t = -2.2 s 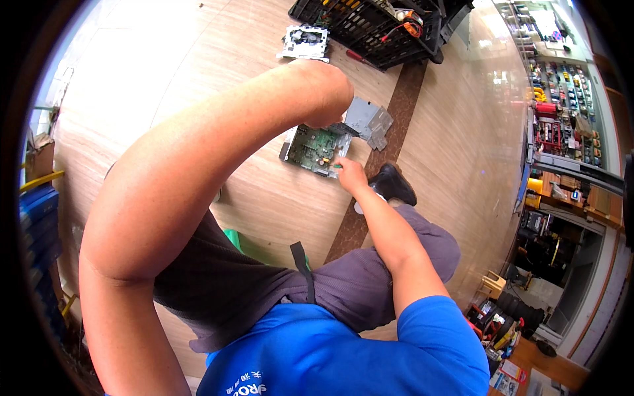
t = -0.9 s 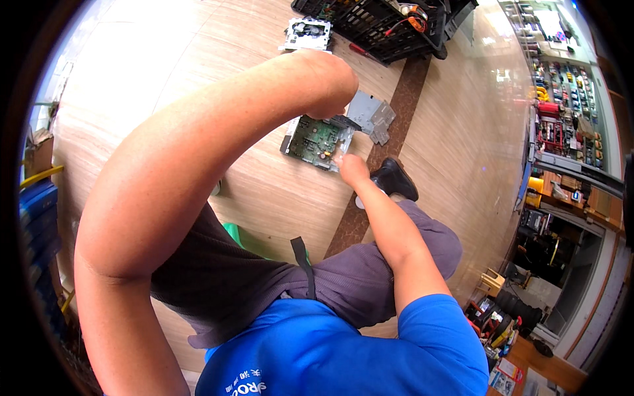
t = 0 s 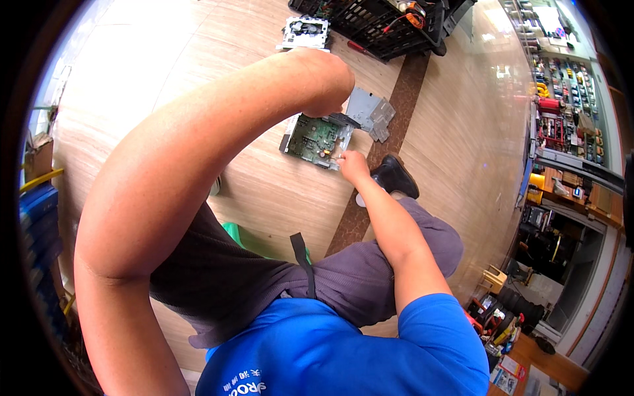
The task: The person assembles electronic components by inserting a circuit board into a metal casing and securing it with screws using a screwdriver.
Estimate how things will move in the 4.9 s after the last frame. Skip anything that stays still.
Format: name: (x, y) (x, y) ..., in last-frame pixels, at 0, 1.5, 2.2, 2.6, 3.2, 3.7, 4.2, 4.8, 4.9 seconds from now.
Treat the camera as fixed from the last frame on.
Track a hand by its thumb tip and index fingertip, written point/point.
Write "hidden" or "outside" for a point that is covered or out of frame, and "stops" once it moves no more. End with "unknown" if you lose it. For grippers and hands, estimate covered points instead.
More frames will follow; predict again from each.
green-handled screwdriver: (339, 158) (339, 158) (335, 158) (338, 159) (338, 159) (336, 159) (336, 160) (341, 154) (348, 146)
right hand: (338, 162)/(340, 158) (338, 161)/(344, 160) (334, 160)/(333, 158) (339, 159)/(346, 162) (340, 162)/(337, 156) (339, 158)/(335, 157) (339, 159)/(336, 157) (343, 157)/(341, 151) (351, 151)/(349, 143)

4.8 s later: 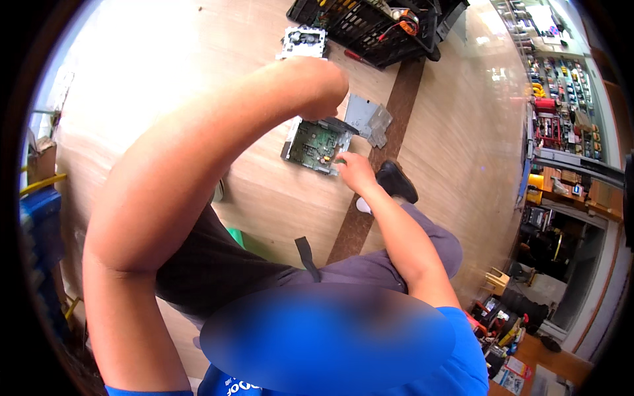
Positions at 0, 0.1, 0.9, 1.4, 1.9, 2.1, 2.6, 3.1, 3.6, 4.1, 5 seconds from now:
green-handled screwdriver: (340, 161) (346, 153) (372, 119) (381, 122) (384, 123) (380, 126) (386, 126) (387, 124) (402, 121) (488, 245) (485, 277)
left hand: (327, 120)/(316, 104) (320, 122)/(314, 107) (313, 130)/(328, 106) (324, 125)/(327, 117) (327, 126)/(328, 119) (329, 126)/(329, 120) (331, 125)/(327, 121) (331, 124)/(327, 119) (333, 115)/(328, 114) (348, 115)/(344, 114) (344, 116)/(342, 115)
right hand: (342, 165)/(340, 159) (349, 157)/(347, 150) (373, 125)/(370, 114) (384, 128)/(381, 116) (386, 131)/(383, 119) (383, 132)/(381, 120) (388, 132)/(385, 120) (388, 131)/(388, 119) (405, 127)/(406, 116) (504, 234)/(498, 218) (501, 262)/(492, 250)

